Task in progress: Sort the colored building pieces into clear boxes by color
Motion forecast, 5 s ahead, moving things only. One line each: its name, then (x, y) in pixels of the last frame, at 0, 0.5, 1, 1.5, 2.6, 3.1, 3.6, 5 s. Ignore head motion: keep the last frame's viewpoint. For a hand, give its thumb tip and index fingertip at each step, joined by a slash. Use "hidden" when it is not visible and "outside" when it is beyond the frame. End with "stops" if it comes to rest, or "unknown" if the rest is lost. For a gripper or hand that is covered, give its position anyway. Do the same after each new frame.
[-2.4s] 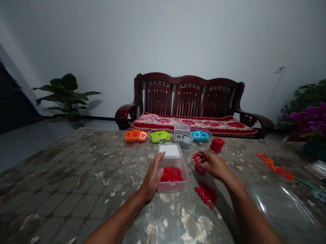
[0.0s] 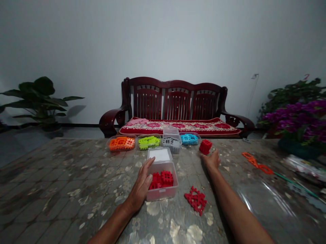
stack of red square pieces: (205, 147) (205, 146) (200, 152) (188, 165) (184, 168) stops

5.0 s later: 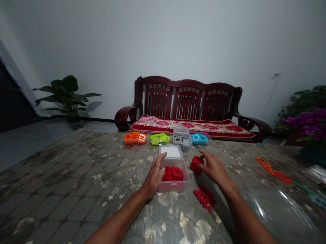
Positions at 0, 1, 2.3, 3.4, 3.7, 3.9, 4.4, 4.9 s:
red square piece: hidden hidden hidden hidden hidden (197, 161) (180, 165) hidden
right hand: (201, 164)/(198, 151) (201, 166)/(198, 153) (196, 163)/(197, 155) (192, 163)/(189, 154) (199, 166)/(198, 155) (200, 166)/(199, 155) (185, 170)/(182, 155) (194, 162)/(191, 153)

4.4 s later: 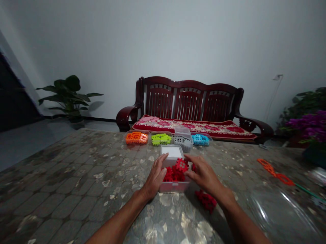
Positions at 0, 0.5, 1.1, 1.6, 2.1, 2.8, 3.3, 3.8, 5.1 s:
right hand: (186, 171)/(184, 155) (195, 163)/(192, 154) (182, 172)/(176, 169) (179, 173)/(173, 171) (198, 168)/(198, 158) (184, 177)/(179, 163) (198, 168)/(197, 158) (198, 168)/(198, 155) (187, 163)/(183, 154)

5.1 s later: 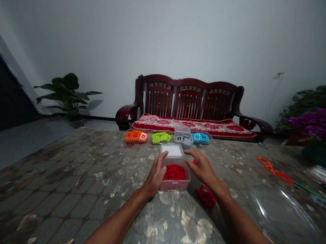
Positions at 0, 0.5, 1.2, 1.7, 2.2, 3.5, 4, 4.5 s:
red square piece: hidden (197, 163) (187, 161) hidden hidden hidden hidden hidden
red square piece: hidden hidden hidden hidden hidden hidden (197, 164) (188, 163)
right hand: (187, 161)/(183, 152) (200, 170)/(198, 158) (190, 168)/(186, 155) (197, 164)/(193, 154) (201, 168)/(199, 161) (199, 166)/(198, 156) (201, 169)/(199, 158) (192, 170)/(187, 154)

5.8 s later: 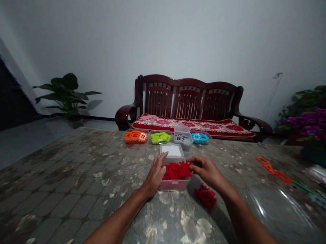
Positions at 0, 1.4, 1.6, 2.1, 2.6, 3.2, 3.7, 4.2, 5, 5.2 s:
red triangular piece: hidden (200, 184) (197, 173) (176, 242) (176, 242) (169, 228) (171, 164) hidden hidden hidden
right hand: (190, 167)/(185, 163) (198, 176)/(198, 175) (200, 164)/(203, 165) (192, 173)/(193, 170) (187, 195)/(187, 193) (177, 230)/(172, 224) (178, 163)/(175, 160) (204, 186)/(196, 175) (209, 191)/(205, 185) (214, 197)/(206, 187)

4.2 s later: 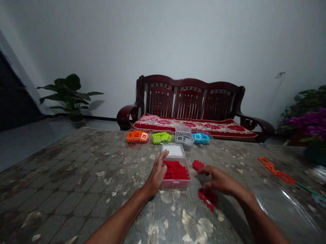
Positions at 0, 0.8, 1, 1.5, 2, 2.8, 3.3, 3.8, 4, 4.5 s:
red triangular piece: (209, 195) (207, 191) (207, 192) (208, 173) (171, 167) hidden hidden hidden hidden hidden
red triangular piece: (207, 200) (207, 200) (207, 200) (207, 200) (207, 200) (202, 200) (205, 183) (178, 166) hidden hidden
right hand: (205, 186)/(198, 174) (210, 191)/(206, 185) (215, 196)/(208, 187) (206, 169)/(203, 170) (179, 168)/(169, 167) (213, 208)/(203, 198) (205, 184)/(205, 183) (184, 164)/(186, 166) (184, 169)/(183, 170) (200, 163)/(201, 156)

